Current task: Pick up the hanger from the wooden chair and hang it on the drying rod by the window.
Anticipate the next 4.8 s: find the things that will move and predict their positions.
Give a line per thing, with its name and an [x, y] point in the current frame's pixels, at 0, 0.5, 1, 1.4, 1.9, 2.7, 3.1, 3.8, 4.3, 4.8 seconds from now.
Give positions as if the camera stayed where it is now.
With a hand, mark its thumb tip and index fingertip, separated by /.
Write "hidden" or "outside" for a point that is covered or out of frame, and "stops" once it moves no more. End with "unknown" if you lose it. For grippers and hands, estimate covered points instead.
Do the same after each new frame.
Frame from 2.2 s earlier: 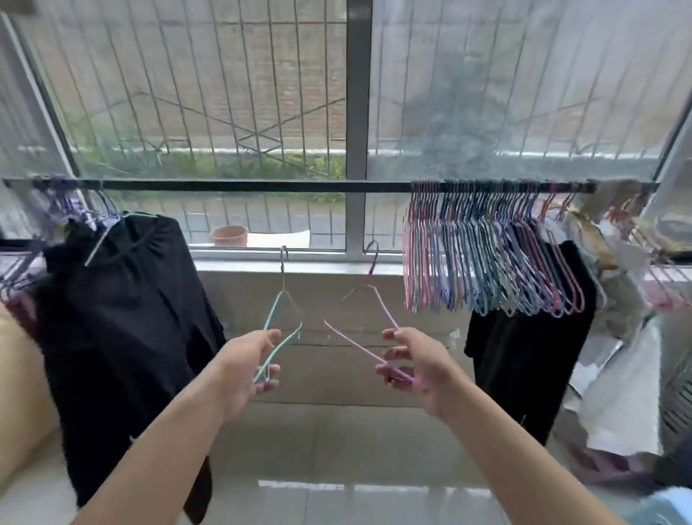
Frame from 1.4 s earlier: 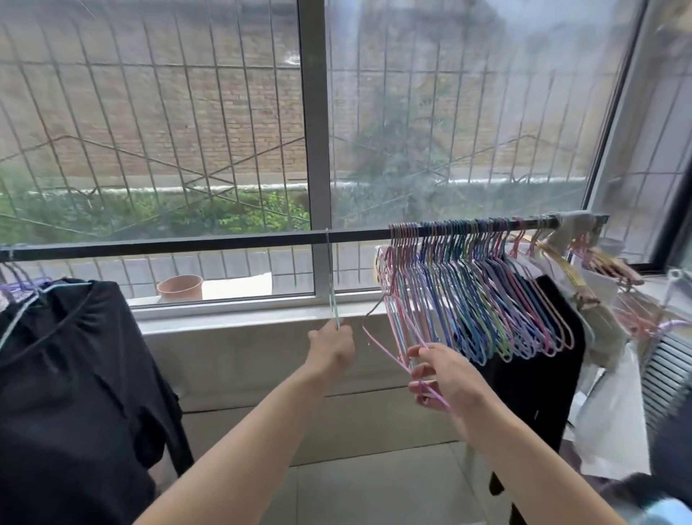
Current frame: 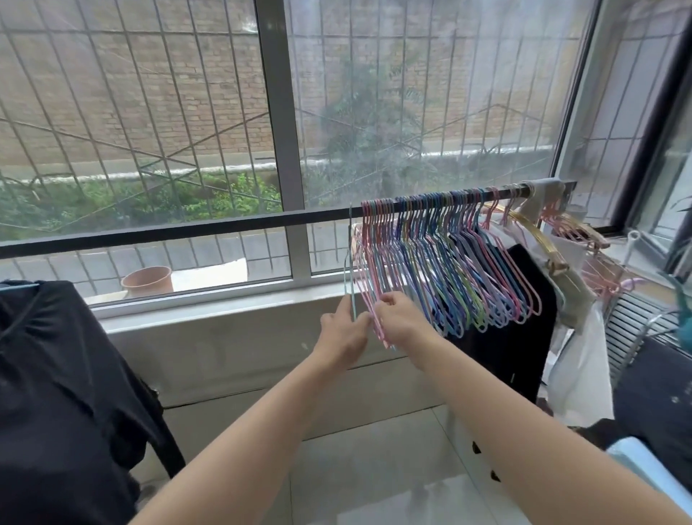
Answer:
teal wire hanger: [349, 276] [361, 286] stops
left hand: [364, 312]/[345, 292] [466, 488]/[469, 499] outside outside outside outside outside outside outside outside
right hand: [379, 303]/[377, 299] outside/[545, 524] outside outside outside outside outside outside outside outside

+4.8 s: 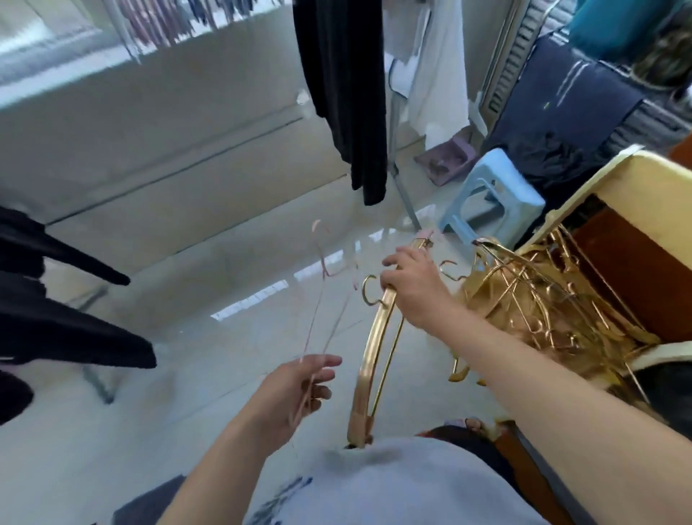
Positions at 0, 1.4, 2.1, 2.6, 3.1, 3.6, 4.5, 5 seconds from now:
pale pink wire hanger: [322, 325] outside outside outside outside hidden hidden hidden
gold hanger with clips: [381, 336] [46, 25] outside [140, 50] outside outside outside hidden
left hand: [324, 365]/[341, 370] outside outside outside outside outside outside [337, 275]/[345, 282]
right hand: [398, 294]/[387, 292] [32, 15]/[57, 30] outside [134, 26]/[164, 52] outside/[17, 56] outside outside/[0, 110] [454, 317]/[448, 317]

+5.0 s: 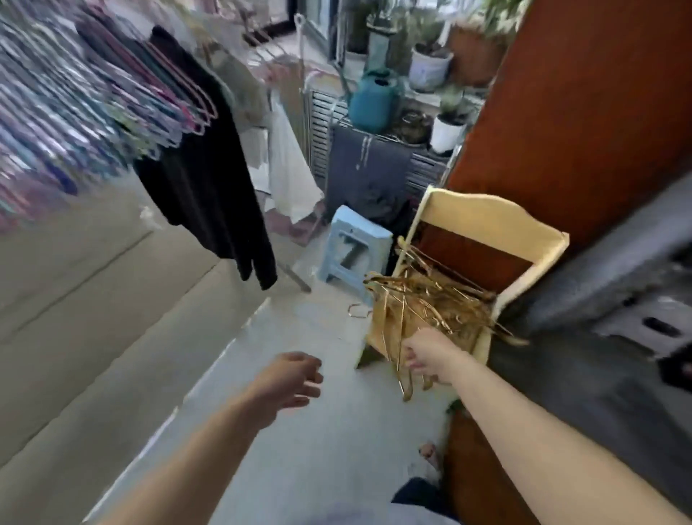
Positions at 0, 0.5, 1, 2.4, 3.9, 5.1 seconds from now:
gold metal hanger: hidden [449, 276] [449, 276] [450, 265] [364, 293] [349, 330]
left hand: [314, 368]/[322, 370] [453, 344]/[458, 350] [445, 320]/[447, 326] [427, 323]/[432, 324] [392, 342]/[389, 338] [385, 360]/[375, 363]
right hand: [408, 350]/[405, 352] [526, 344]/[516, 351] [511, 343]/[505, 348] [469, 284]/[464, 276] [380, 300]/[374, 303] [420, 325]/[415, 328]

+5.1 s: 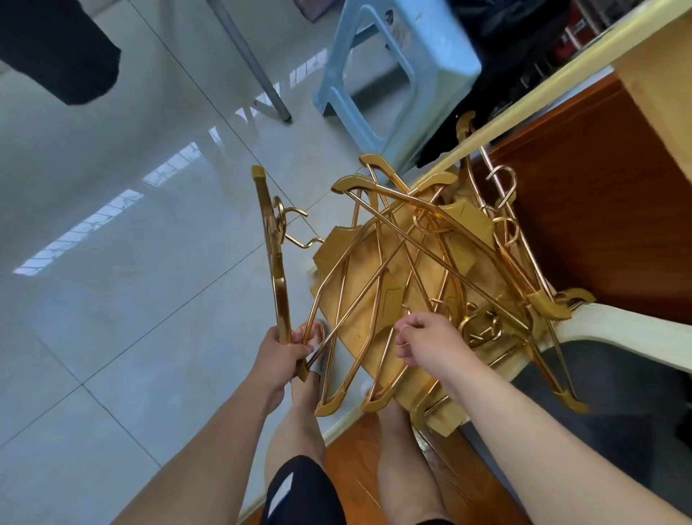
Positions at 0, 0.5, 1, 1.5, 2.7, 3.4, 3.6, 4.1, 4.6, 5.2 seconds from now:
gold metal hanger: [275, 260] [256, 215] [295, 242] [294, 264] [198, 348] hidden hidden hidden hidden hidden
gold metal hanger: [454, 233] [454, 233] [446, 226] [482, 233] [486, 359] outside hidden hidden hidden hidden
left hand: [316, 344]/[299, 336] [295, 331]/[279, 318] [312, 347]/[295, 334] [311, 373]/[298, 353] [244, 509]/[215, 436] unknown
right hand: [409, 329]/[395, 329] [417, 310]/[406, 303] [495, 270]/[509, 255] [547, 297]/[544, 290] [516, 464]/[514, 453] unknown

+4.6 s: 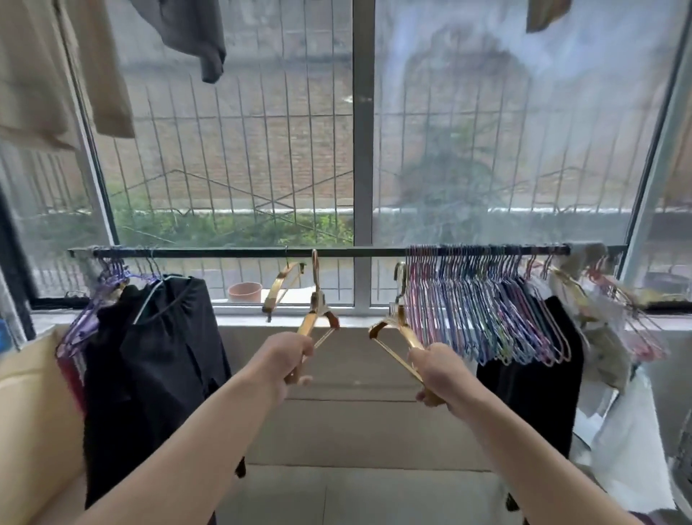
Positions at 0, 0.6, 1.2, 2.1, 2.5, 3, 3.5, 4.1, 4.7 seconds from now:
gold metal hanger: [314, 319] [313, 291] [313, 291] [379, 287] [385, 296] [392, 304] [385, 304] hidden hidden
gold metal hanger: [401, 338] [383, 294] [397, 297] [399, 308] [399, 308] [399, 308] [399, 308] hidden hidden
left hand: [310, 355]/[312, 351] [313, 315]/[314, 313] [310, 317]/[312, 314] [386, 314]/[388, 311] [390, 325]/[391, 316] [392, 320]/[390, 317] [397, 421]/[398, 425] outside outside
right hand: [415, 352]/[418, 363] [384, 311]/[383, 313] [393, 315]/[395, 313] [446, 328]/[444, 324] [462, 334]/[457, 334] [459, 342]/[453, 340] [442, 430]/[436, 431] outside outside

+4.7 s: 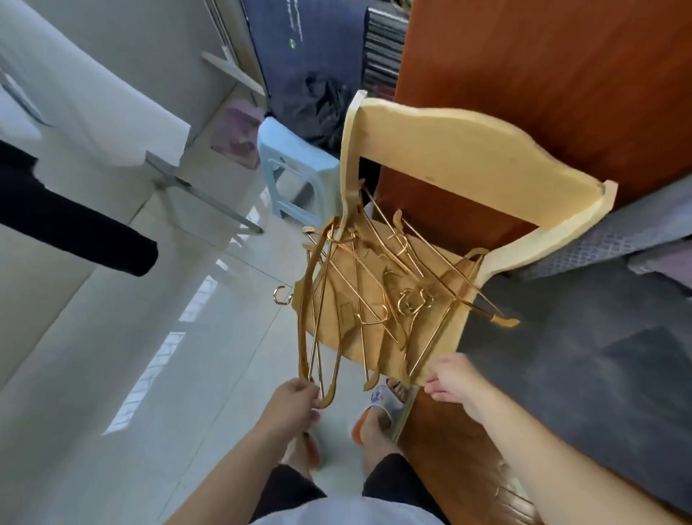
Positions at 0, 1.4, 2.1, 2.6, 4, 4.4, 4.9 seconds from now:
gold metal hanger: [310, 301] [293, 288] [294, 285] [297, 286] [225, 283] [223, 302] [223, 302]
gold metal hanger: [387, 238] [365, 238] [376, 238] [378, 238] [375, 241] [378, 233] [383, 242]
left hand: [312, 386]/[321, 393] [270, 352]/[274, 345] [268, 351]/[264, 342] [272, 351]/[266, 341] [248, 307]/[247, 311] [245, 332]/[242, 336] [238, 344]/[236, 346]
right hand: [433, 365]/[428, 367] [407, 273]/[421, 255] [422, 279]/[432, 258] [430, 277]/[439, 257] [411, 287]/[421, 250] [421, 282]/[430, 256] [436, 290]/[444, 265]

